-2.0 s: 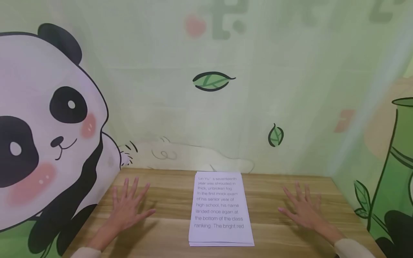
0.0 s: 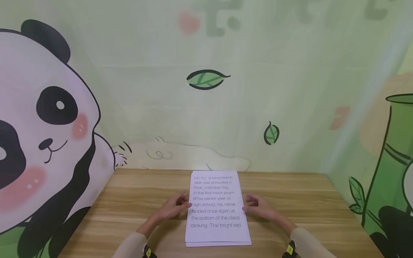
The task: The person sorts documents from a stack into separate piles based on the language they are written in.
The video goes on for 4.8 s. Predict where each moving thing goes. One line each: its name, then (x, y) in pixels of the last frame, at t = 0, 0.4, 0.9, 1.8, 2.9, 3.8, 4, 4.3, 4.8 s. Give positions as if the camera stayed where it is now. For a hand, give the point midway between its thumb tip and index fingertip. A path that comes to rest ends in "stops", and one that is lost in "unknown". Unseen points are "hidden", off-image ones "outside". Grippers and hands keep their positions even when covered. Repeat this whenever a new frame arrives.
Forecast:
white sheet with English text: (216, 204) (216, 204) (216, 205) (215, 206) (200, 201) (166, 205) (163, 207) (159, 207) (155, 205)
left hand: (189, 193) (193, 196) (194, 198) (190, 194) (175, 194) (144, 199) (141, 202) (138, 201) (133, 199)
right hand: (240, 196) (237, 197) (235, 199) (236, 198) (225, 199) (193, 198) (189, 201) (183, 202) (181, 199)

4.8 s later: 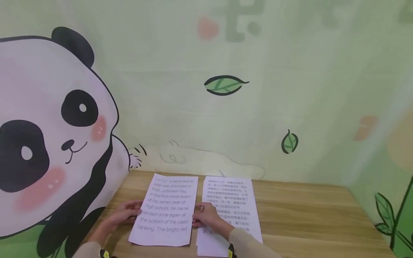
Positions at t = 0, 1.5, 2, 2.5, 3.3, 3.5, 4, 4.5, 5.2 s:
white sheet with Chinese text: (229, 214) (229, 214) (230, 213) (231, 214) (230, 214) (229, 213) (228, 213) (229, 208) (237, 205)
left hand: (146, 201) (194, 208) (203, 216) (203, 217) (202, 209) (202, 210) (200, 211) (200, 211) (206, 206)
right hand: (193, 204) (256, 207) (255, 211) (252, 212) (251, 210) (251, 213) (251, 214) (253, 213) (260, 212)

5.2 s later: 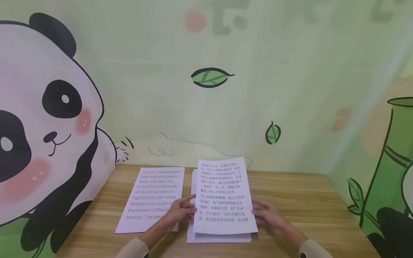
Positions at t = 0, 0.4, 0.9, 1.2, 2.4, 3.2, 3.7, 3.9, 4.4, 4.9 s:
white sheet with Chinese text: (224, 194) (229, 194) (234, 195) (238, 195) (268, 205) (280, 210) (280, 206) stops
left hand: (195, 197) (199, 197) (204, 197) (208, 197) (235, 205) (248, 206) (249, 202) (249, 202) (245, 200) (223, 195)
right hand: (246, 200) (250, 200) (255, 200) (259, 201) (286, 208) (299, 210) (300, 206) (301, 204) (306, 206) (287, 203)

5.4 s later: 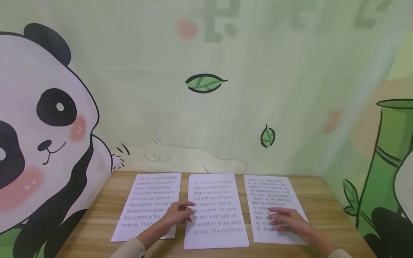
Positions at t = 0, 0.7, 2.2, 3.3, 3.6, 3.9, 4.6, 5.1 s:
white sheet with English text: (215, 209) (215, 209) (216, 212) (215, 208) (212, 205) (205, 202) (178, 196) (163, 199)
left hand: (193, 201) (184, 207) (190, 206) (185, 209) (182, 208) (176, 206) (151, 201) (137, 203)
right hand: (263, 206) (243, 211) (239, 212) (238, 215) (235, 214) (229, 210) (204, 204) (190, 205)

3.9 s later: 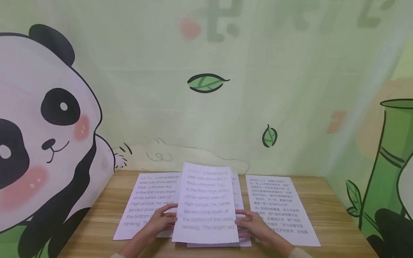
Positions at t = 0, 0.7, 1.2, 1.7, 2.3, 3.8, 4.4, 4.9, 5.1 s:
white sheet with English text: (206, 202) (179, 196) (165, 199) (155, 200) (154, 206) stops
left hand: (178, 205) (152, 200) (139, 202) (131, 202) (130, 206) (161, 201) (178, 205) (187, 208) (189, 208)
right hand: (231, 210) (205, 203) (192, 204) (181, 204) (179, 207) (213, 202) (232, 201) (242, 203) (243, 205)

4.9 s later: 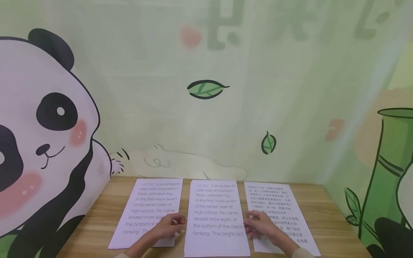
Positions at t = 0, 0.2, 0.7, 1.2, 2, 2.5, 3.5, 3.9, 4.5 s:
white sheet with English text: (216, 216) (216, 216) (216, 215) (217, 215) (218, 217) (216, 213) (199, 204) (185, 203) (170, 206)
left hand: (185, 215) (187, 215) (189, 215) (188, 213) (189, 216) (187, 216) (170, 210) (156, 210) (142, 212)
right hand: (241, 210) (241, 212) (240, 213) (239, 211) (239, 215) (240, 214) (224, 210) (210, 210) (197, 212)

